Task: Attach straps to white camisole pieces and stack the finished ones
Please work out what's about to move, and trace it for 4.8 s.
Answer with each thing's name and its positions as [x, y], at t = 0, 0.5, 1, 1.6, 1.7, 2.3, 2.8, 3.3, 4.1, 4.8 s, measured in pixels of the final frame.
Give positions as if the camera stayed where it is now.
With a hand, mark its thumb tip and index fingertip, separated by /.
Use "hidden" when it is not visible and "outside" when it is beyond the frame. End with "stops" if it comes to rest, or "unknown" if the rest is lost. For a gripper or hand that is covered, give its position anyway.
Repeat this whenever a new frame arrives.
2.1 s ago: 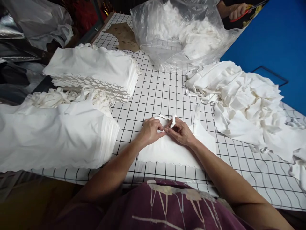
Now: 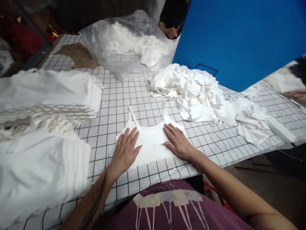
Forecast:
white camisole with scalloped hem: [192, 110] [210, 108] [212, 158] [210, 156] [214, 158] outside [250, 137] [241, 135] [187, 91] [151, 103]
left hand: [140, 144]/[141, 131] [158, 138]/[158, 132] [195, 137]/[184, 129] [182, 140]/[184, 139] [187, 140]/[189, 142] [218, 152]/[209, 145] [193, 140]/[183, 131] [182, 133]/[179, 131] [132, 53]/[128, 60] [117, 107]/[117, 110]
right hand: [165, 140]/[163, 125] [197, 117]/[195, 118] [207, 207]/[215, 206] [217, 179]/[215, 178] [214, 170]/[214, 163] outside outside [272, 80]/[264, 81] [262, 68]/[264, 72] [186, 109]/[184, 111]

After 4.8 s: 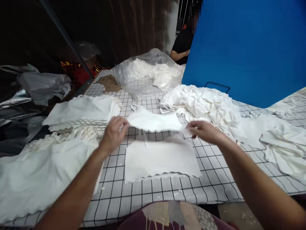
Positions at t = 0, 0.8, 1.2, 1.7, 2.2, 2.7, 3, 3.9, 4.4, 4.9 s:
white camisole with scalloped hem: [155, 121] [160, 141] [161, 141] [157, 142] [158, 141] [161, 135] [161, 152] [157, 119] [156, 122] [162, 151]
left hand: [129, 123]/[128, 126] [138, 138]/[135, 137] [136, 134]/[137, 135] [130, 138]/[126, 139] [125, 132]/[124, 133] [125, 128]/[125, 129] [134, 152]/[128, 147] [126, 107]/[128, 109] [128, 118]/[129, 118] [128, 153]/[129, 152]
right hand: [191, 127]/[189, 129] [188, 146]/[192, 144] [187, 148]/[192, 144] [185, 146]/[190, 147] [187, 144]/[194, 149] [189, 130]/[196, 133] [191, 154]/[194, 152] [188, 109]/[191, 110] [182, 118]/[183, 120] [194, 152]/[202, 162]

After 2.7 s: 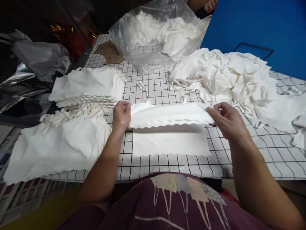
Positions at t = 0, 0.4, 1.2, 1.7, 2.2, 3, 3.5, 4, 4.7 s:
white camisole with scalloped hem: [170, 114] [168, 131] [166, 95] [165, 99] [170, 130] [167, 134] [166, 134] [165, 134] [163, 134]
left hand: [130, 106]/[130, 106] [140, 130]/[134, 125] [130, 81]/[131, 83] [132, 95]/[133, 94] [135, 130]/[135, 129] [136, 134]/[137, 132] stops
right hand: [205, 108]/[212, 112] [201, 135]/[205, 133] [207, 82]/[211, 83] [196, 95]/[197, 97] [206, 133]/[212, 142] [200, 130]/[201, 131] [200, 141]/[202, 143] [198, 140]/[200, 141] [144, 181]/[143, 161]

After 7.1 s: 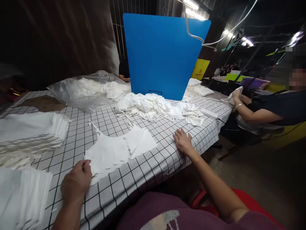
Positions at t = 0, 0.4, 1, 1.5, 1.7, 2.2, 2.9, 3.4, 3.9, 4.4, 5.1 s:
right hand: [174, 135]/[174, 131] [162, 132]/[161, 131] [129, 136]/[128, 134] [133, 132]/[133, 132] [148, 139]/[148, 139] [156, 141]/[154, 143] [155, 140]/[154, 142] [142, 125]/[143, 127] unknown

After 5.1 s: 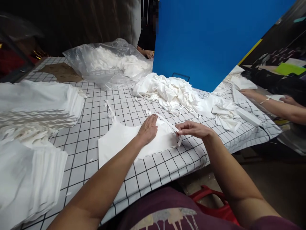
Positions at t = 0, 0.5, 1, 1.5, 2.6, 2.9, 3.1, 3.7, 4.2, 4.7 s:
white camisole with scalloped hem: [135, 141] [136, 140] [139, 141] [142, 142] stops
left hand: [157, 126]/[157, 115] [157, 126]/[156, 114] [147, 120]/[154, 117] [152, 130]/[149, 128] [152, 129]/[151, 130] stops
right hand: [178, 133]/[178, 138] [181, 108]/[178, 110] [155, 118]/[155, 119] [155, 120]/[157, 122] [154, 125]/[157, 125] stops

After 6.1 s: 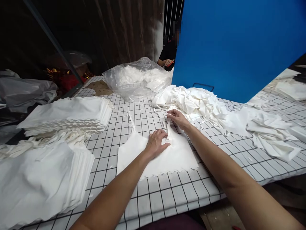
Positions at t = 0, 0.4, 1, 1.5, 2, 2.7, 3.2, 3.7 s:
white camisole with scalloped hem: [157, 157] [157, 156] [156, 158] [156, 157] [157, 158] [149, 159] [147, 159] [155, 158]
left hand: [169, 144]/[168, 138] [169, 144]/[169, 140] [169, 144]/[169, 137] [171, 145]/[170, 136] [149, 143]/[152, 140] [146, 148]/[148, 141] stops
right hand: [165, 115]/[168, 114] [166, 126]/[167, 125] [166, 117]/[167, 119] [169, 116]/[170, 119] [166, 128]/[169, 131] [121, 113]/[123, 110] [121, 107]/[122, 109] [151, 145]/[155, 145]

